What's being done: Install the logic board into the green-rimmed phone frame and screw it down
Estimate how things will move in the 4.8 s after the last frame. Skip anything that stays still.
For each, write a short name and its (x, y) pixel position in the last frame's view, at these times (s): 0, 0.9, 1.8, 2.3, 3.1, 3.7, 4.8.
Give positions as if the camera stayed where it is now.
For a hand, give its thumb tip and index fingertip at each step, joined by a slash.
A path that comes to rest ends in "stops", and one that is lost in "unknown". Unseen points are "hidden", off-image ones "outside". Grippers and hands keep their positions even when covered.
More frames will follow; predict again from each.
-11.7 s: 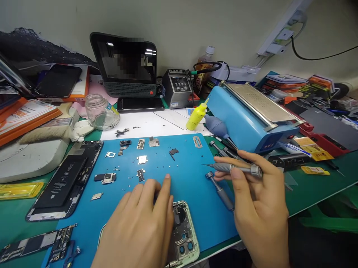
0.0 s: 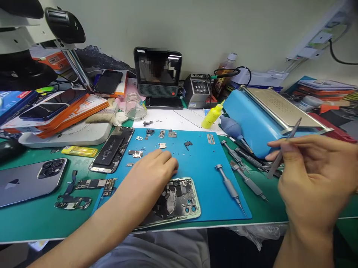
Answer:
green-rimmed phone frame: (168, 203) (168, 203) (168, 203) (168, 203) (172, 201) (186, 212) hidden
metal tweezers: (284, 147) (209, 155) (207, 182) (191, 185) (222, 178) (224, 174) (217, 171)
left hand: (167, 169)/(171, 176) (156, 179)/(164, 169) (151, 186)/(156, 188) (153, 187)/(155, 190) (163, 191)/(165, 186) (179, 200)/(188, 190) unknown
right hand: (278, 138)/(273, 138) (197, 161)/(197, 166) (211, 190)/(197, 176) (180, 194)/(164, 189) (206, 179)/(192, 186) (204, 176)/(196, 184) (209, 176)/(198, 181)

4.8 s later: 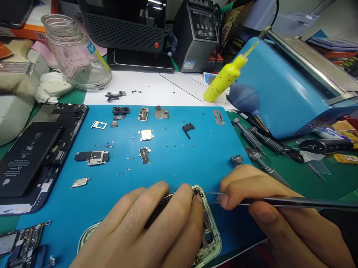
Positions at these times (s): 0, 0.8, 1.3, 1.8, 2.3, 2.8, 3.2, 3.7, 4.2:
green-rimmed phone frame: hidden hidden hidden (190, 234) (187, 240) (186, 232) (185, 229) (184, 229) (186, 233)
dark gray precision screwdriver: (238, 162) (238, 162) (238, 162) (282, 167) (301, 167) (286, 162) (227, 163) (220, 160) hidden
metal tweezers: (291, 203) (357, 157) (310, 155) (278, 155) (255, 154) stops
right hand: (247, 195)/(228, 208) (334, 165)/(329, 131) (281, 174)/(270, 160) (259, 156)/(262, 158) (272, 155)/(280, 152) (238, 159)/(295, 118) (215, 159)/(247, 112) (213, 158)/(239, 114) (254, 156)/(290, 110)

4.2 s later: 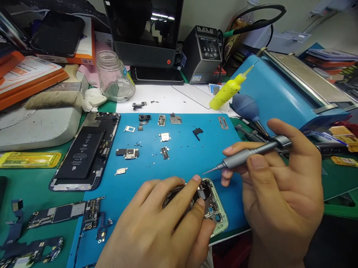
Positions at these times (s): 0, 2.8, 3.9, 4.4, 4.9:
dark gray precision screwdriver: (249, 155) hidden hidden hidden (260, 192)

